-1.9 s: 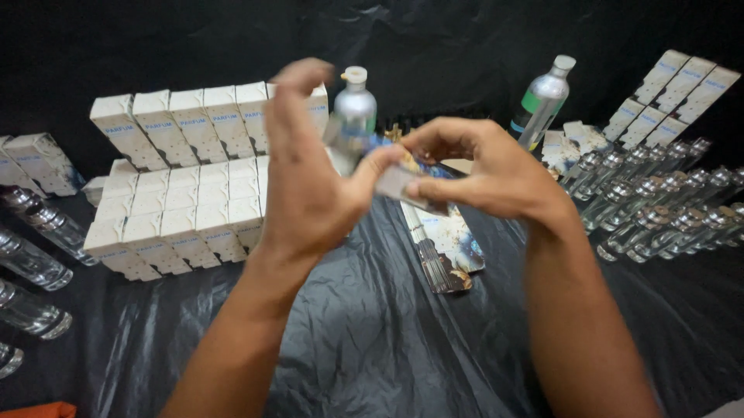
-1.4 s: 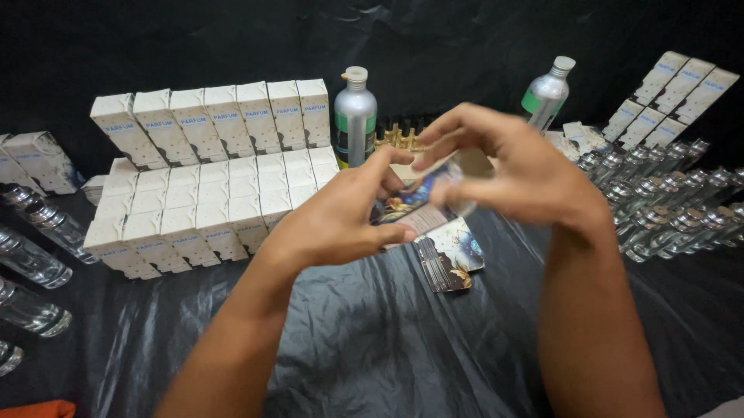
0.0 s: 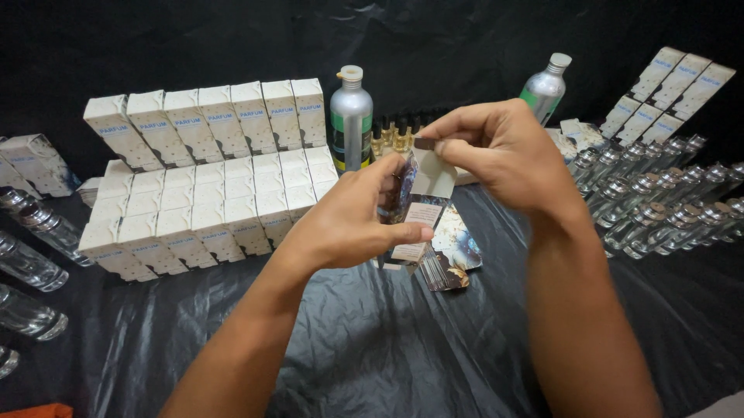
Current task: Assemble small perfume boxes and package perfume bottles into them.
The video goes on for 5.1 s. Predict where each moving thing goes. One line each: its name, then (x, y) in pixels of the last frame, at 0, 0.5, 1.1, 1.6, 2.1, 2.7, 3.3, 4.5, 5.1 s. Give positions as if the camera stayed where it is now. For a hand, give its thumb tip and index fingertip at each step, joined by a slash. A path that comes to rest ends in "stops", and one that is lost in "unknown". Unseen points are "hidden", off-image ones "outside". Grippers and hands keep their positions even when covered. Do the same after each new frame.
small printed perfume box: (417, 207) (417, 207) (419, 209) (419, 210) (418, 209) (415, 193) (413, 189) (411, 193) (408, 194)
left hand: (433, 236)/(420, 175) (434, 235)/(420, 180) (434, 237)/(424, 174) (436, 239)/(428, 177) (433, 235)/(422, 183) (427, 224)/(410, 169) (434, 217)/(397, 142) (432, 207)/(403, 149) (431, 204)/(411, 138)
right hand: (438, 147)/(418, 142) (433, 146)/(420, 144) (428, 148)/(419, 147) (417, 147)/(420, 149) (441, 154)/(420, 141) (451, 117)/(462, 104) (439, 150)/(424, 125) (431, 147)/(438, 144) (432, 163)/(432, 159)

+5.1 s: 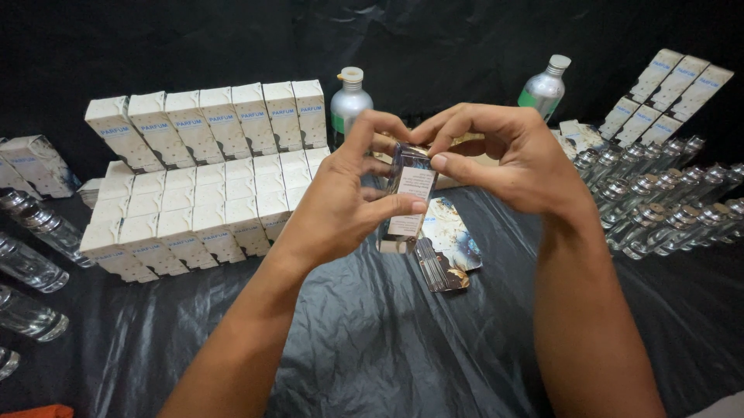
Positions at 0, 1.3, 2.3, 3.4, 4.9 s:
small printed perfume box: (408, 195) (423, 187) (395, 164) (369, 223) (339, 267)
left hand: (431, 205)/(411, 140) (437, 207)/(419, 174) (409, 185)/(383, 152) (379, 253)/(356, 217) (352, 292)/(328, 261)
right hand: (432, 164)/(432, 161) (434, 133)/(454, 64) (373, 128)/(379, 133) (405, 95)/(407, 83) (340, 272)/(342, 267)

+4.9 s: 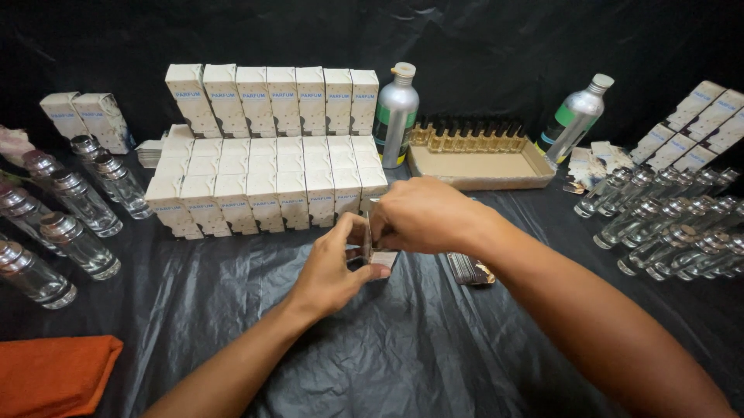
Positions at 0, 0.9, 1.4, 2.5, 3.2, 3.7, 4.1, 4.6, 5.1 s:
small printed perfume box: (379, 244) (382, 245) (382, 247) (380, 247) (379, 246) (211, 126) (127, 74) (170, 97) (173, 101)
left hand: (390, 268)/(369, 237) (387, 258)/(374, 223) (383, 253)/(383, 232) (382, 251)/(375, 234) (388, 257)/(378, 230) (204, 130)/(167, 90) (114, 73)/(92, 32) (157, 89)/(144, 57) (163, 101)/(151, 66)
right hand: (381, 247)/(382, 244) (397, 250)/(389, 230) (411, 225)/(407, 199) (391, 244)/(391, 242) (379, 257)/(391, 234) (352, 160)/(357, 166) (305, 96)/(296, 59) (345, 110)/(342, 57) (348, 112)/(346, 67)

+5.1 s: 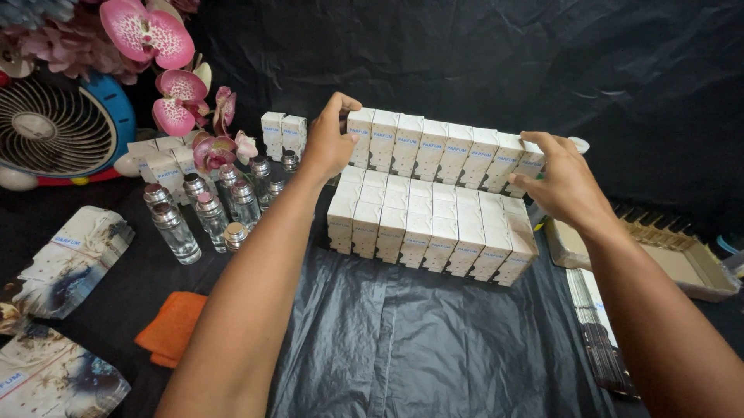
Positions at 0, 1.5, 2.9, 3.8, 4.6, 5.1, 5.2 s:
small printed perfume box: (600, 325) (600, 325) (600, 325) (633, 333) (677, 294) (658, 248) (660, 247)
left hand: (356, 138)/(359, 110) (355, 155)/(341, 129) (670, 296)/(665, 290) (637, 348)/(637, 337) (717, 323)/(692, 253) (675, 260)/(677, 242) (671, 253)/(671, 245)
right hand: (517, 178)/(525, 136) (509, 191)/(553, 154) (651, 281)/(660, 275) (642, 350)/(665, 344) (686, 334)/(705, 246) (673, 272)/(723, 223) (665, 269)/(695, 254)

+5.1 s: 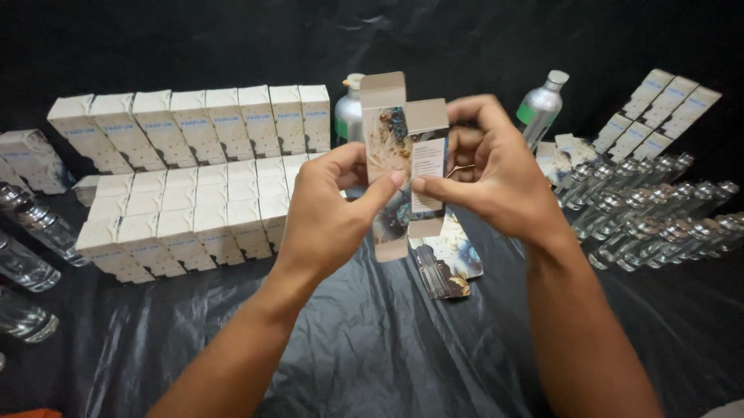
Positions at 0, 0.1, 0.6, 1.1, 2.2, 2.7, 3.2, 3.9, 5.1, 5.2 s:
small printed perfume box: (403, 166) (404, 164) (416, 155) (403, 154) (403, 143) (400, 175) (380, 146) (382, 169) (424, 216) (426, 217)
left hand: (405, 175)/(409, 156) (401, 170)/(403, 160) (398, 172)/(395, 189) (391, 166)/(388, 156) (382, 156)/(380, 170) (387, 165)/(382, 170) (372, 166)/(362, 190) (370, 172)/(373, 158) (438, 246)/(427, 202) (440, 247)/(430, 202)
right hand: (414, 186)/(438, 125) (409, 185)/(425, 162) (411, 162)/(426, 183) (414, 186)/(400, 154) (400, 167)/(401, 147) (426, 187)/(398, 160) (387, 169)/(413, 176) (404, 217)/(406, 137) (446, 144)/(449, 148) (437, 153)/(444, 151)

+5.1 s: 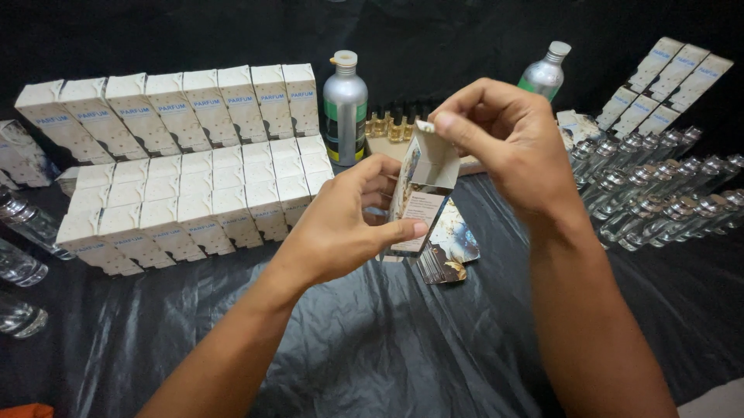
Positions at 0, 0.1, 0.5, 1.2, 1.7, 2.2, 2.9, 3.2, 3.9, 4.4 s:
small printed perfume box: (418, 200) (421, 201) (421, 202) (420, 203) (419, 203) (421, 205) (422, 207) (421, 208) (390, 165) (420, 199)
left hand: (429, 230)/(418, 184) (431, 232)/(420, 184) (431, 232)/(418, 190) (428, 233)/(418, 190) (426, 234)/(415, 196) (428, 237)/(420, 198) (429, 239)/(418, 202) (427, 237)/(418, 199) (412, 193)/(381, 155) (425, 244)/(414, 167)
right hand: (435, 120)/(439, 125) (426, 131)/(433, 128) (439, 136)/(424, 123) (439, 139)/(426, 127) (445, 144)/(424, 127) (424, 142)/(423, 134) (433, 144)/(426, 135) (446, 152)/(427, 134) (414, 219)/(400, 147) (419, 232)/(409, 154)

